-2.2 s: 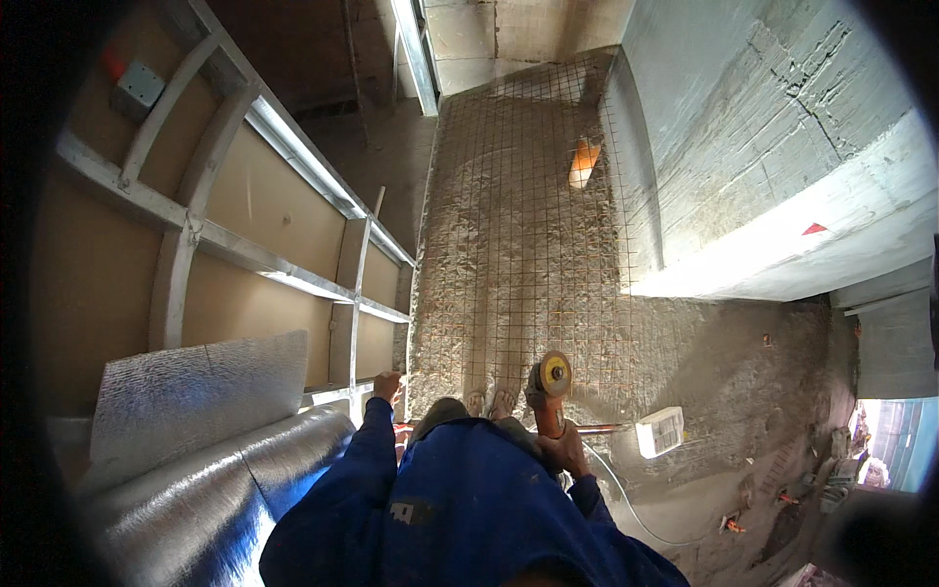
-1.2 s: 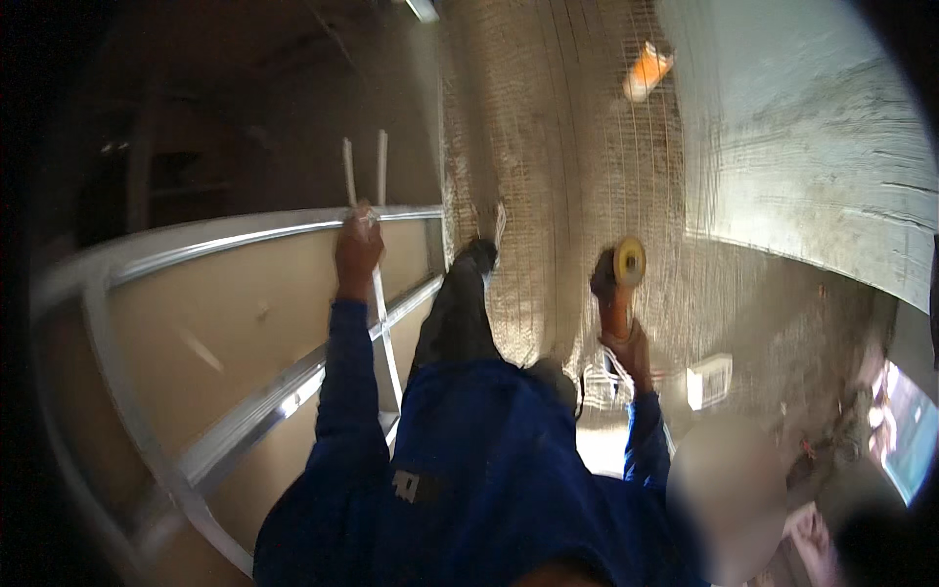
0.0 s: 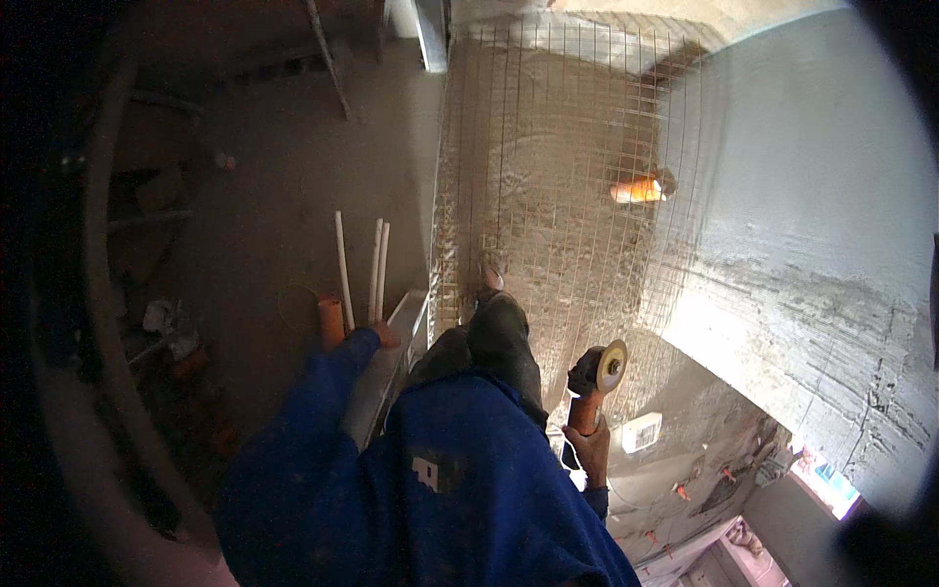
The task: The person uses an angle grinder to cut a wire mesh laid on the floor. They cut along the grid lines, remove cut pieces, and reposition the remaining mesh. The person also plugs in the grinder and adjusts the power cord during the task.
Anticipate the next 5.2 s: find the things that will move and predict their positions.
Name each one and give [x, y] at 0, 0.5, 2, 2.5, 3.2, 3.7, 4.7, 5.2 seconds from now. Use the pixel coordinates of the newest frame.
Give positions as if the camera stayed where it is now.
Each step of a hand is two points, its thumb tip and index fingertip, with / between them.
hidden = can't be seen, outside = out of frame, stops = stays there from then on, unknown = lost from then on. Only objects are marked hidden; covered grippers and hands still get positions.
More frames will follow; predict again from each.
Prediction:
orange angle grinder: [590, 399] [582, 286] [478, 144] [465, 239] [461, 321] [510, 230] [552, 174] [580, 264]
grinder power cord: [566, 458] hidden [470, 298] [455, 354] [513, 406] [505, 357] [512, 268] [496, 281]
left hand: [399, 349]/[385, 338] [383, 362]/[373, 366] [404, 48]/[403, 51] [443, 122]/[452, 125] [466, 264]/[458, 279] [487, 219]/[490, 220] [516, 165]/[517, 178] [543, 249]/[532, 256]
right hand: [564, 429]/[584, 420] [566, 320]/[586, 312] [428, 153]/[459, 169] [416, 224]/[438, 249] [426, 293]/[446, 303] [484, 214]/[497, 226] [542, 161]/[542, 172] [514, 310]/[509, 307]

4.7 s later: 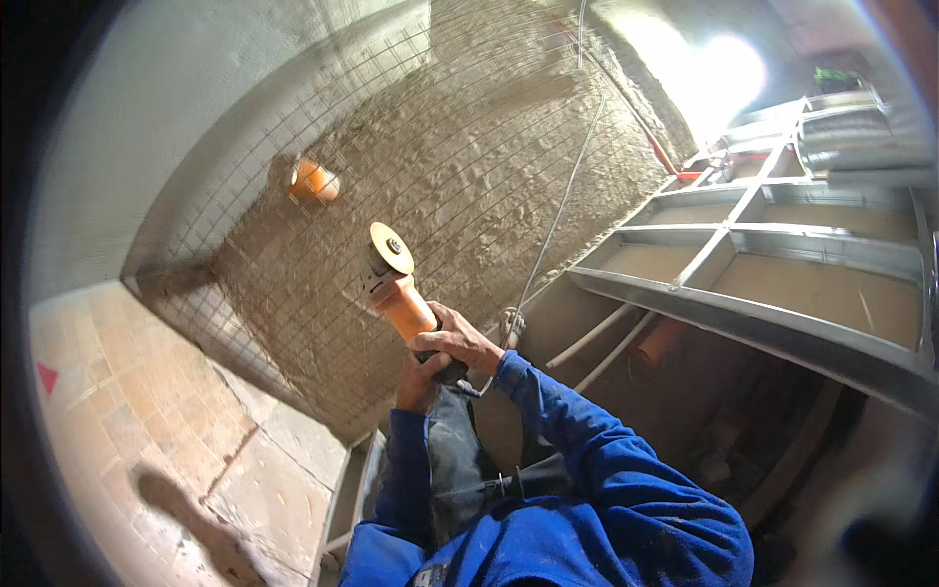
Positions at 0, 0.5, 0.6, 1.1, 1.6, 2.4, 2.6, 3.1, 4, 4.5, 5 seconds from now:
orange angle grinder: [409, 310] [504, 226] [524, 207] [617, 129] [628, 131] [432, 440] [423, 478] [390, 498] [447, 388] [412, 347] [381, 336]
grinder power cord: [537, 264] [541, 249] [577, 219] [672, 181] [698, 174] [679, 274] [707, 334] [595, 466] [555, 395] [531, 353] [542, 319]
white extension socket with cable: [581, 53] [581, 53] [581, 53] [620, 72] [675, 72] [687, 60] [710, 84] [758, 198] [550, 189] [521, 195] [528, 184]
left hand: [443, 356]/[441, 330] [542, 297]/[536, 280] [563, 287]/[553, 269] [668, 204]/[636, 189] [682, 233]/[642, 204] [475, 534]/[467, 477] [462, 561]/[461, 515] [415, 566]/[421, 529] [466, 458]/[473, 437] [427, 397]/[439, 386] [390, 375]/[393, 360]
right hand: [416, 341]/[415, 317] [553, 210]/[551, 214] [586, 176]/[581, 180] [729, 103]/[725, 101] [777, 84]/[772, 77] [738, 186]/[721, 177] [761, 265]/[740, 256] [599, 570]/[574, 573] [567, 360]/[568, 366] [536, 273]/[547, 267] [532, 203]/[537, 199]

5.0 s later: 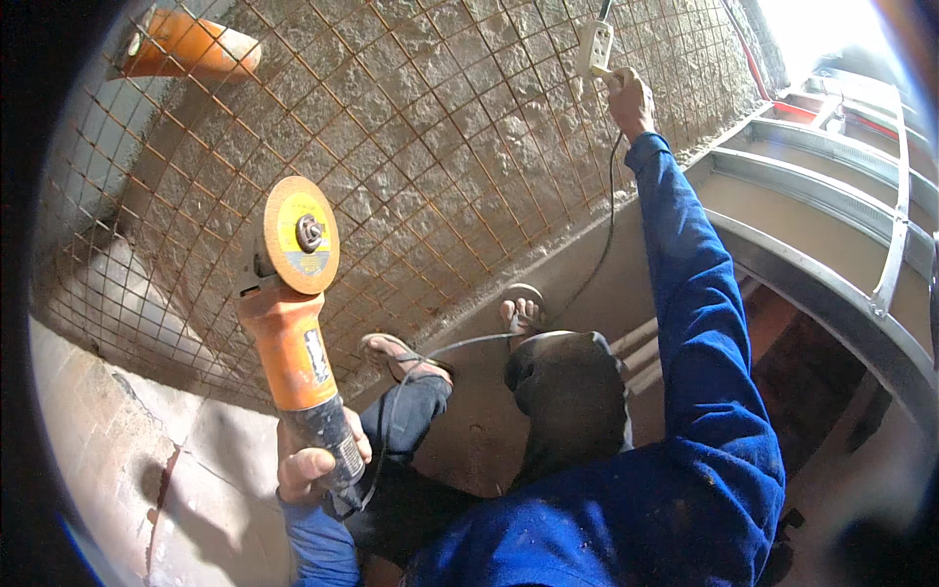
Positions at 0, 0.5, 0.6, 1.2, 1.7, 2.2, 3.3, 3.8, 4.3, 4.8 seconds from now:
orange angle grinder: [295, 348] [244, 340] [246, 344] [252, 318] [294, 250] [335, 152] [337, 149] [328, 160] [344, 160] [353, 238]
grinder power cord: [599, 267] [609, 215] [609, 208] [616, 167] stops
left hand: [322, 458]/[331, 394] [287, 454]/[293, 385] [291, 456]/[297, 385] [334, 402]/[328, 348] [362, 319]/[343, 301] [389, 234]/[346, 217] [394, 240]/[342, 206] [386, 246]/[334, 216] [324, 264]/[293, 243] [276, 380]/[255, 339]
right hand: [604, 77]/[611, 74] [590, 72]/[590, 65] [590, 70]/[590, 64] [382, 249]/[373, 240] [284, 272]/[288, 270] [332, 165]/[331, 177] [323, 177]/[329, 172] [316, 188]/[318, 185] [324, 161]/[323, 167] [322, 230]/[323, 228]

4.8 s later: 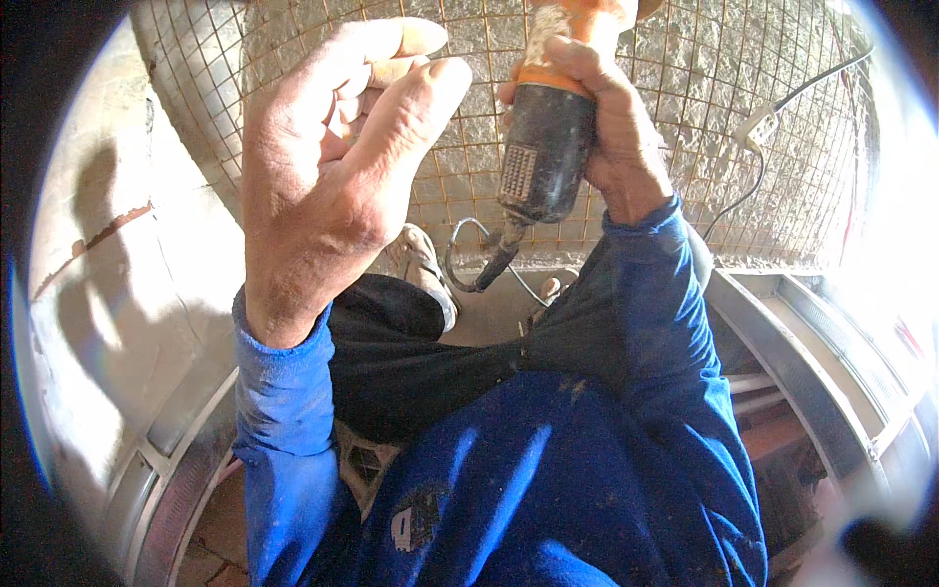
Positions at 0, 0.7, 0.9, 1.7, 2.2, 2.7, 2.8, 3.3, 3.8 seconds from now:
orange angle grinder: [560, 81] [554, 45] [549, 46] [562, 40] [588, 42] [578, 35] stops
left hand: [445, 78]/[440, 44] [539, 138]/[525, 98] [550, 139]/[533, 99] [570, 142]/[554, 102] [590, 141]/[576, 104] stops
right hand: [553, 48]/[531, 57] [535, 54]/[535, 63] [532, 57]/[528, 62] [542, 59]/[534, 60] [564, 64]/[558, 58] [553, 62]/[549, 59] stops

